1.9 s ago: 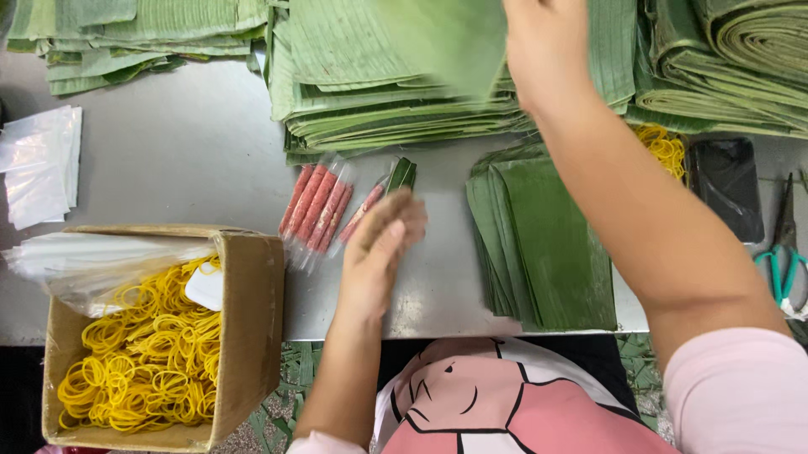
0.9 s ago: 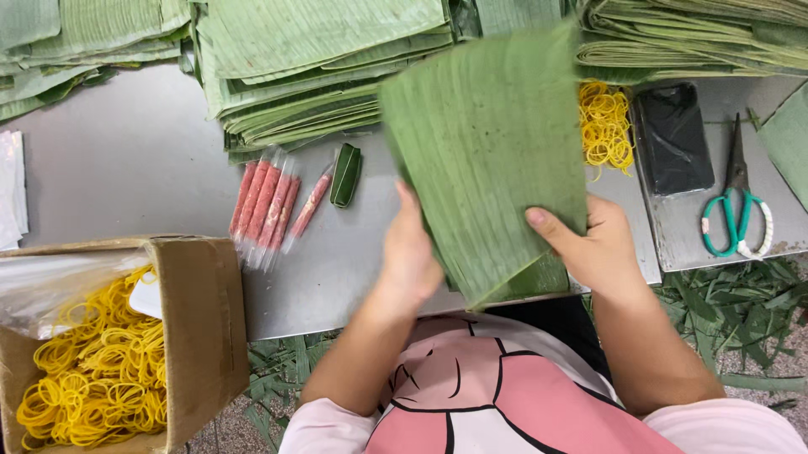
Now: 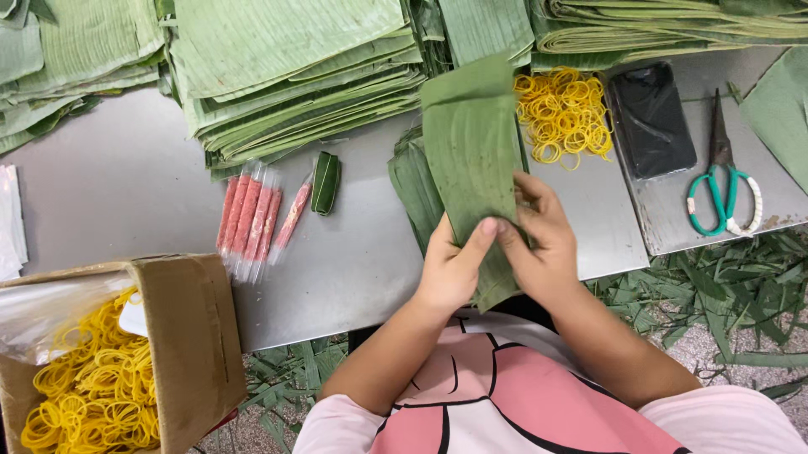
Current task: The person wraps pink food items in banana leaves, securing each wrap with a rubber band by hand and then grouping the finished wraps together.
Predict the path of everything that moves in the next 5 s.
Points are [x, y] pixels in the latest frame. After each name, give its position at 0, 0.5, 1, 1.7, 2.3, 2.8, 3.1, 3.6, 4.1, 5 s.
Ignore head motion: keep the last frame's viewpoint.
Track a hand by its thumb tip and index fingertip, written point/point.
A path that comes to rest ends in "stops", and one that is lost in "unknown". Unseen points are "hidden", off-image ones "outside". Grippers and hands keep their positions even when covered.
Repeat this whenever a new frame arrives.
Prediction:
banana leaf wrapper: [475, 170] [502, 264] [507, 280] [462, 204] [468, 207] [470, 206] [467, 205] [470, 191] [471, 178] [472, 214]
pink food stick in plastic: [292, 217] [292, 217] [292, 217] [292, 217] [326, 208] [467, 235] [470, 233] hidden hidden hidden
left hand: [473, 215]/[486, 195] [469, 224]/[505, 222] [521, 281]/[520, 268] [465, 302]/[466, 263] [354, 224]/[339, 202] [442, 232]/[431, 240] [462, 238]/[444, 232] [466, 228]/[464, 212] [469, 203]/[465, 192] [460, 220]/[452, 211]
right hand: [500, 224]/[508, 193] [514, 330]/[482, 285] [521, 250]/[523, 242] [460, 253]/[436, 227] [467, 269]/[455, 227] [497, 233]/[504, 243] [484, 234]/[497, 229] [489, 233]/[481, 213] [484, 211]/[480, 193] [488, 224]/[485, 207]

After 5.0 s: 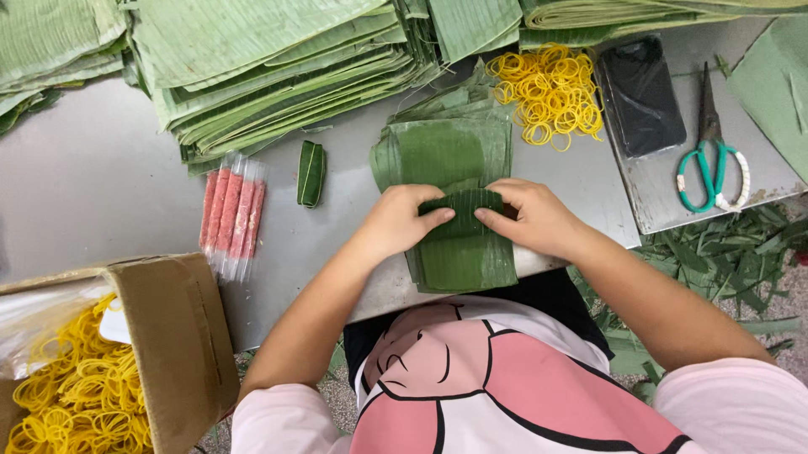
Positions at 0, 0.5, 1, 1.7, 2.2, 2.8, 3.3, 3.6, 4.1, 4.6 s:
banana leaf wrapper: [465, 209] [458, 212] [457, 201] [455, 166] [450, 140] [482, 213] [471, 204] [481, 207] [498, 222] [501, 247]
left hand: [453, 215]/[444, 206] [453, 232]/[452, 209] [449, 215]/[447, 196] [449, 179]/[446, 156] [459, 158]/[437, 108] [487, 248]/[482, 199] [484, 226]/[465, 177] [489, 225]/[464, 167] [490, 279]/[474, 174] [482, 254]/[504, 206]
right hand: [482, 219]/[477, 202] [469, 234]/[463, 207] [467, 218]/[463, 190] [474, 180]/[466, 158] [474, 160]/[470, 116] [524, 197]/[522, 184] [679, 179]/[714, 138] [489, 272]/[483, 210] [508, 266]/[497, 200] [492, 260]/[485, 233]

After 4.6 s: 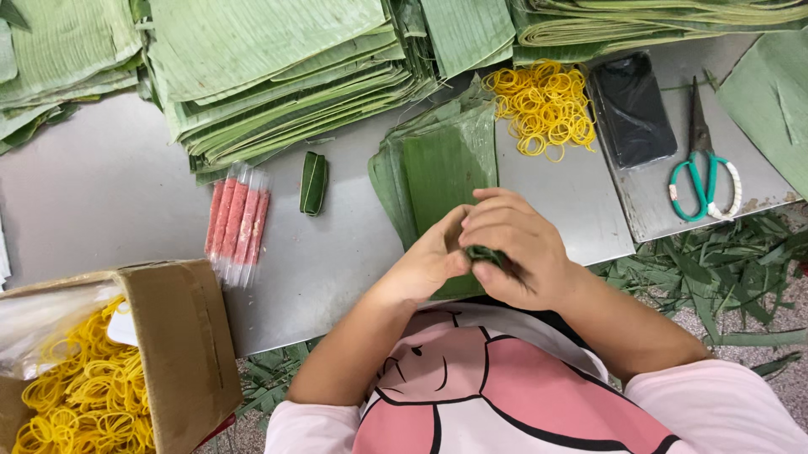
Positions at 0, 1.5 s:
left hand: [464, 259]/[489, 212] [483, 297]/[458, 202]
right hand: [472, 264]/[465, 238] [545, 170]/[550, 161]

